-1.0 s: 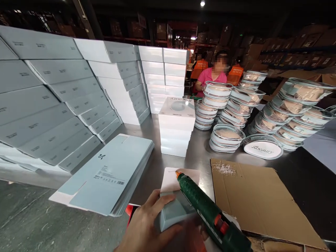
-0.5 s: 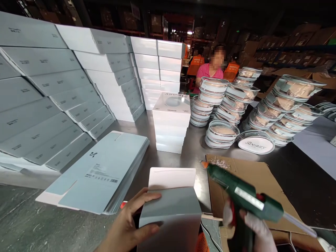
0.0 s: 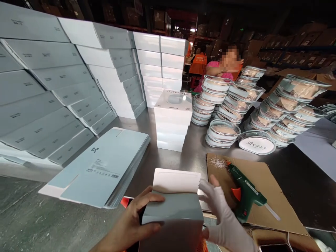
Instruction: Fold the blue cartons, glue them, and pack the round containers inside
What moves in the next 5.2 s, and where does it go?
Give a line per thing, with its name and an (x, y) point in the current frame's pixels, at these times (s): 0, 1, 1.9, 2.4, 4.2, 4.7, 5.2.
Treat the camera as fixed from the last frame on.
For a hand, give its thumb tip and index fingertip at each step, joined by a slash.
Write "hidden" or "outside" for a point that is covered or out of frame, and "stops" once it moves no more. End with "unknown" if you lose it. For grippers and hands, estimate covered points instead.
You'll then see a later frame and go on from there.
green hot glue gun: (246, 190) (246, 190) (246, 190) hidden (195, 185) (220, 177) hidden
light blue carton: (173, 213) (182, 189) (154, 201) (178, 192) (175, 176) (180, 175) (179, 179)
round clear container with white label: (225, 130) (225, 130) (211, 146) (200, 160) hidden hidden hidden
left hand: (158, 224)/(161, 201) (143, 182)/(134, 172) (128, 209)/(140, 175) (161, 204)/(166, 160) (174, 179)/(176, 162) (173, 182)/(175, 163) (164, 193)/(171, 171)
right hand: (204, 224)/(211, 178) (204, 196)/(196, 208) unknown

